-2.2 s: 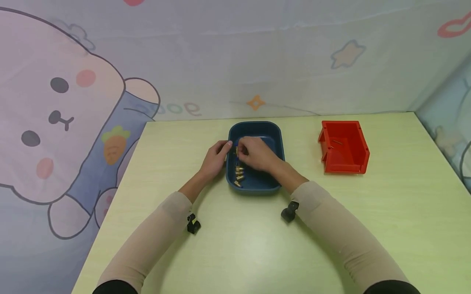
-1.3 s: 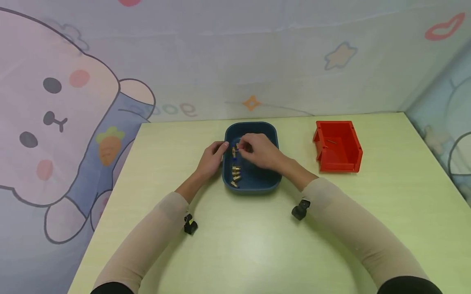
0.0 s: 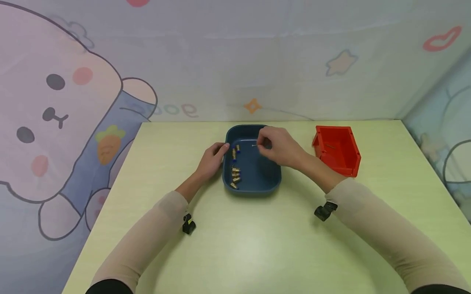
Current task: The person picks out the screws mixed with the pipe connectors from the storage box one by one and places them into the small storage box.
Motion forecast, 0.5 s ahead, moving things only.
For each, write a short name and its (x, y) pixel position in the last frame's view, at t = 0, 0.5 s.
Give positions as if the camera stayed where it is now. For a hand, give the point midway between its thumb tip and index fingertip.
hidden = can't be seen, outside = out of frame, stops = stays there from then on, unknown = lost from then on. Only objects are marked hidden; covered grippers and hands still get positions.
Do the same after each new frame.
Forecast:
small metal screw: (255, 145) (264, 141)

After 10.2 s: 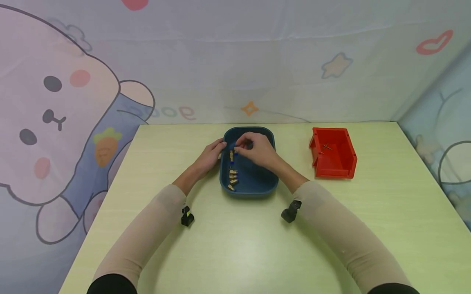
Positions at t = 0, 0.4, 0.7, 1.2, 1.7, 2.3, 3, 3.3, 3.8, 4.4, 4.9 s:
right hand: (235, 148) (233, 150) (233, 152) (231, 158) (232, 162) (232, 165) stops

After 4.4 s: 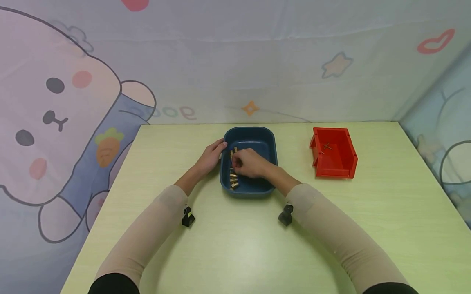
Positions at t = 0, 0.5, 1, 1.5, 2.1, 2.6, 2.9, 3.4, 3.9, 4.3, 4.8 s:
small metal screw: hidden hidden hidden hidden hidden (235, 165) (242, 163) (252, 160) (259, 159) (264, 154) (278, 145)
right hand: (233, 167) (234, 168) (234, 168) (233, 167) (233, 164) (238, 164) (244, 162) (253, 161) (259, 161) (264, 156) (277, 148)

